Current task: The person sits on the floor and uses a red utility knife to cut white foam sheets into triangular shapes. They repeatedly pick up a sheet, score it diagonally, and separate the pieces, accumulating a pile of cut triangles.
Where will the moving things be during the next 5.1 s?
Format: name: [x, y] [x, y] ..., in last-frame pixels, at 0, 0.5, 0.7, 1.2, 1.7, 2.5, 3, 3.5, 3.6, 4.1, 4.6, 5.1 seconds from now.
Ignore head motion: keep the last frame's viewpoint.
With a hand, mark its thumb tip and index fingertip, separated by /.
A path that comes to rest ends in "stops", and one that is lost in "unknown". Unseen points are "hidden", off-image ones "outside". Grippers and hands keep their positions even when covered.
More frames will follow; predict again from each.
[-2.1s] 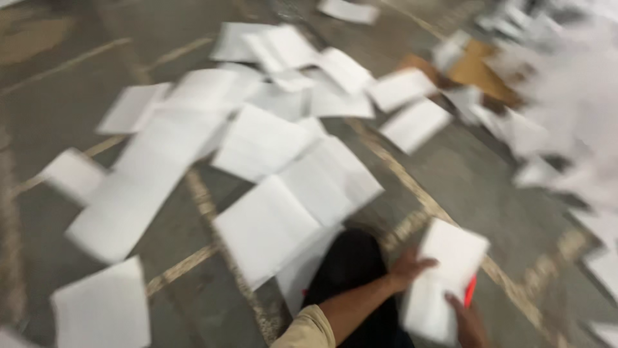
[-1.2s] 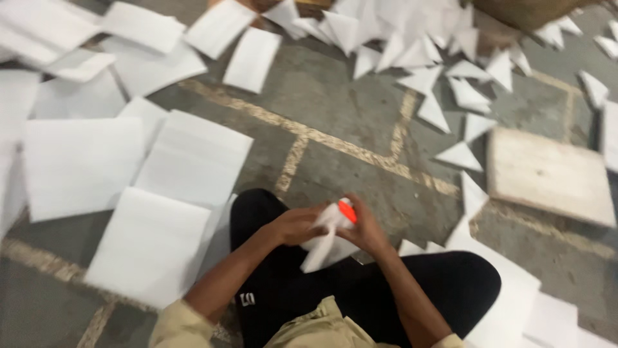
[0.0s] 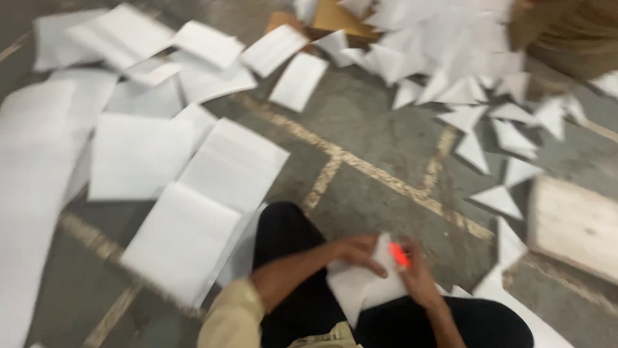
red utility knife: [399, 255] [418, 243] [408, 247] [402, 247] [394, 237] [387, 224] [352, 167] [357, 214] [360, 248] [362, 233] [349, 164] [363, 246]
square white foam sheet: [182, 242] [182, 242] [146, 277] outside [197, 274] [355, 198] [349, 194] [344, 192] [342, 190] [341, 187] [347, 190] [346, 186]
long rectangular white foam sheet: [227, 176] [227, 176] [227, 176] [120, 106] [212, 193] stops
left hand: [384, 278]/[390, 253] [260, 173]/[219, 151] [213, 267]/[175, 242] [5, 265]/outside [181, 247]/[178, 217] [343, 226]/[346, 202] [341, 228]/[340, 185] [338, 227]/[337, 184] [337, 226]/[336, 182] [342, 228]/[330, 189] [338, 223]/[337, 181] [339, 218]/[336, 178]
right hand: [400, 261]/[409, 239] [402, 246]/[407, 230] [392, 251]/[396, 235] [388, 253]/[392, 243] [385, 246]/[389, 232] [384, 239]/[394, 218] [353, 186]/[355, 167] [362, 231]/[361, 215] [364, 266]/[364, 249] [365, 254]/[368, 232] [351, 179]/[352, 161] [366, 263]/[366, 244]

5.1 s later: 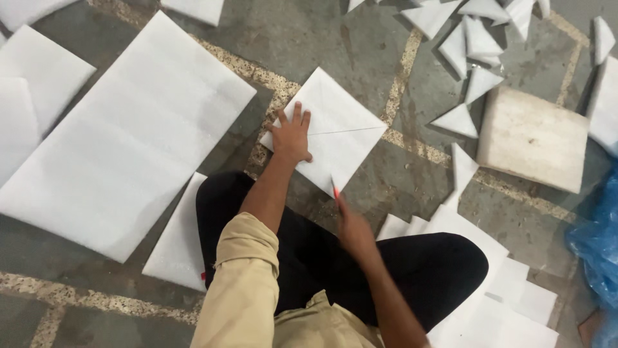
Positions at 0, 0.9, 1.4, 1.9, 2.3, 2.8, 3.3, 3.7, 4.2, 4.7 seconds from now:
red utility knife: [337, 195] [328, 112] [344, 210] [336, 111] [337, 144] [383, 150] [381, 154] [362, 158] [339, 217] [340, 222]
square white foam sheet: [324, 131] [326, 139] [330, 133] [330, 138] [331, 133] [340, 150] [347, 162] [334, 168] [308, 145] [326, 230]
left hand: [309, 162]/[307, 111] [316, 171]/[307, 122] [322, 174]/[315, 138] [324, 171]/[319, 126] [324, 164]/[319, 121] [320, 168]/[319, 138] [353, 149]/[333, 135] [323, 153]/[317, 136] [295, 137]/[273, 116] [316, 249]/[325, 208]
right hand: [340, 214]/[340, 193] [329, 135]/[331, 114] [347, 234]/[349, 208] [337, 136]/[341, 112] [339, 168]/[340, 147] [379, 166]/[382, 157] [374, 155]/[364, 153] [345, 171]/[341, 164] [329, 222]/[334, 205] [334, 247]/[342, 206]

